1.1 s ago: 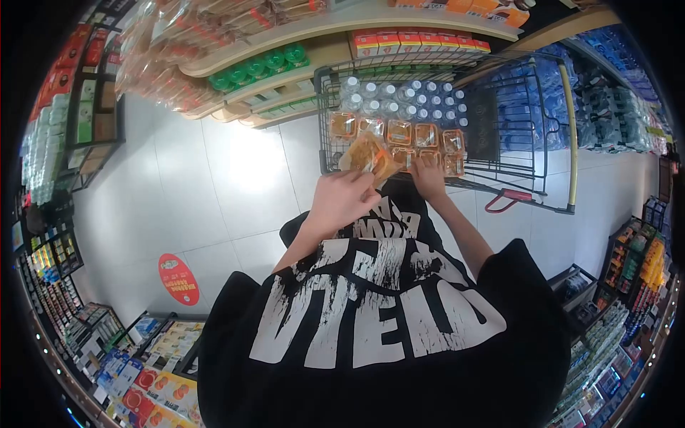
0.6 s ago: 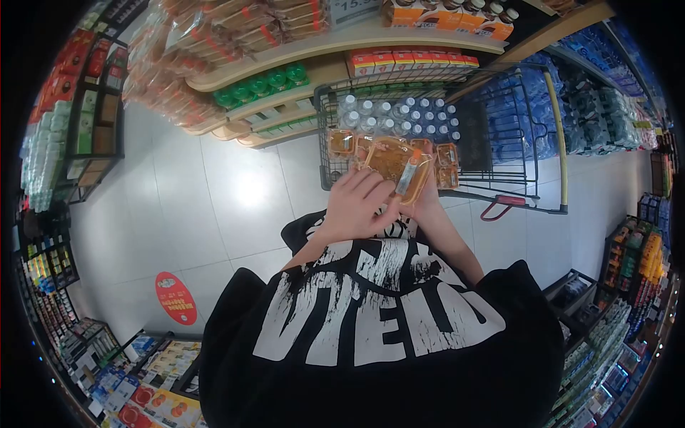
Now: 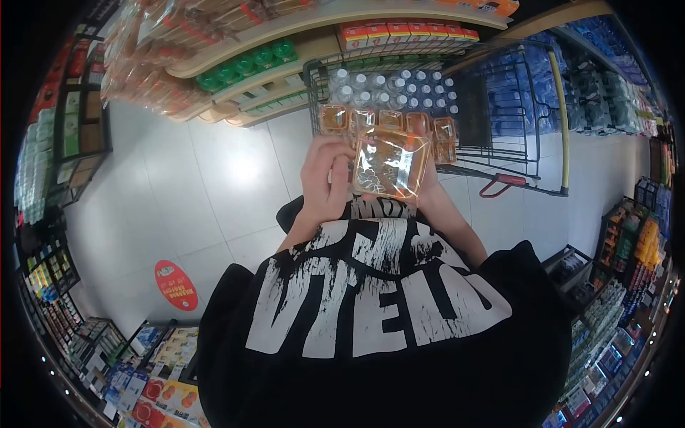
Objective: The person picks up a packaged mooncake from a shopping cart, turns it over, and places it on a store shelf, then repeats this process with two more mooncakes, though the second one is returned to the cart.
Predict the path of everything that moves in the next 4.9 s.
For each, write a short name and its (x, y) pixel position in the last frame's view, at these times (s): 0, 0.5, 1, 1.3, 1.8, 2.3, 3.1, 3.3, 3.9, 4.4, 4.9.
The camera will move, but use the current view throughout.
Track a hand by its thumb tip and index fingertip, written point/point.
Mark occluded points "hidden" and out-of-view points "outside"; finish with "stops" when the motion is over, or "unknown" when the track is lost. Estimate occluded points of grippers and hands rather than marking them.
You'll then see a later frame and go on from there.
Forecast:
mooncake in clear wrapper with orange label: (391, 164) (397, 166) (414, 150) (416, 150) (413, 152) (413, 154) (411, 164) (383, 144) (385, 141) (376, 150) (326, 165)
left hand: (341, 157)/(349, 151) (358, 140)/(361, 122) (383, 154)/(376, 132) (387, 158)/(378, 131) (383, 160)/(383, 145) (390, 179)/(395, 151) (386, 191)/(403, 184) (366, 170)/(356, 146) (360, 159)/(347, 143) (343, 156)/(347, 141) (342, 155)/(355, 161)
right hand: (428, 121)/(370, 127) (435, 125)/(376, 129) (456, 136)/(407, 113) (459, 139)/(413, 114) (454, 140)/(412, 121) (425, 132)/(393, 125) (416, 129)/(398, 132) (422, 126)/(388, 124) (432, 127)/(405, 117) (425, 138)/(399, 135) (419, 136)/(392, 146)

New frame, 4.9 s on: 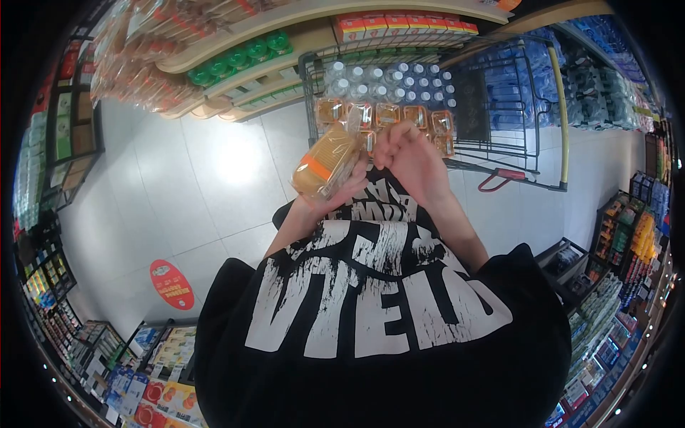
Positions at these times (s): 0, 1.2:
mooncake in clear wrapper with orange label: (326, 162) (435, 27)
left hand: (343, 150)/(357, 156) (348, 115)/(353, 97)
right hand: (427, 132)/(398, 142) (466, 53)/(472, 29)

